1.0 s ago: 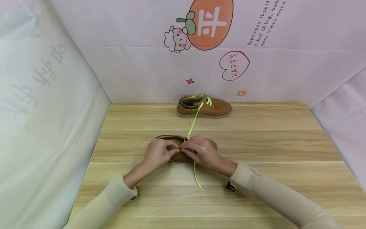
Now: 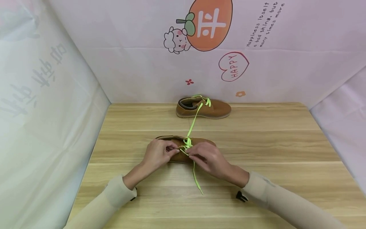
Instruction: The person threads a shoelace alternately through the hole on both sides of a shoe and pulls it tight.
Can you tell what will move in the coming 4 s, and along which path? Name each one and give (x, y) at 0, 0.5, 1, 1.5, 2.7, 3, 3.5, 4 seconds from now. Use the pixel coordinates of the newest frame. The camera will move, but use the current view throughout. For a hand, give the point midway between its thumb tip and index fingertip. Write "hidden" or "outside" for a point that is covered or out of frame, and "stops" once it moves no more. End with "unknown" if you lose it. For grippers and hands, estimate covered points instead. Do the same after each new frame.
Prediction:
left hand: (182, 151) (182, 151) (182, 151) (181, 151) (178, 154) (178, 154) (178, 154) (178, 143)
right hand: (192, 156) (198, 170) (197, 187) (195, 198) (189, 199) (188, 198) (195, 192) (198, 186)

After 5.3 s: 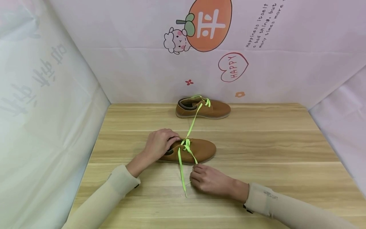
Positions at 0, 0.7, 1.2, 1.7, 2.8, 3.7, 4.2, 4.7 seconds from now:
right hand: (198, 177) (196, 167) (194, 150) (190, 143) (186, 141) (185, 136) stops

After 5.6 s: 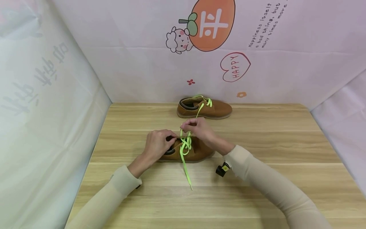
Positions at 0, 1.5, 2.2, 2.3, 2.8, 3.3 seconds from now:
right hand: (185, 128) (210, 92) (215, 91) (214, 92) (202, 102) (191, 113)

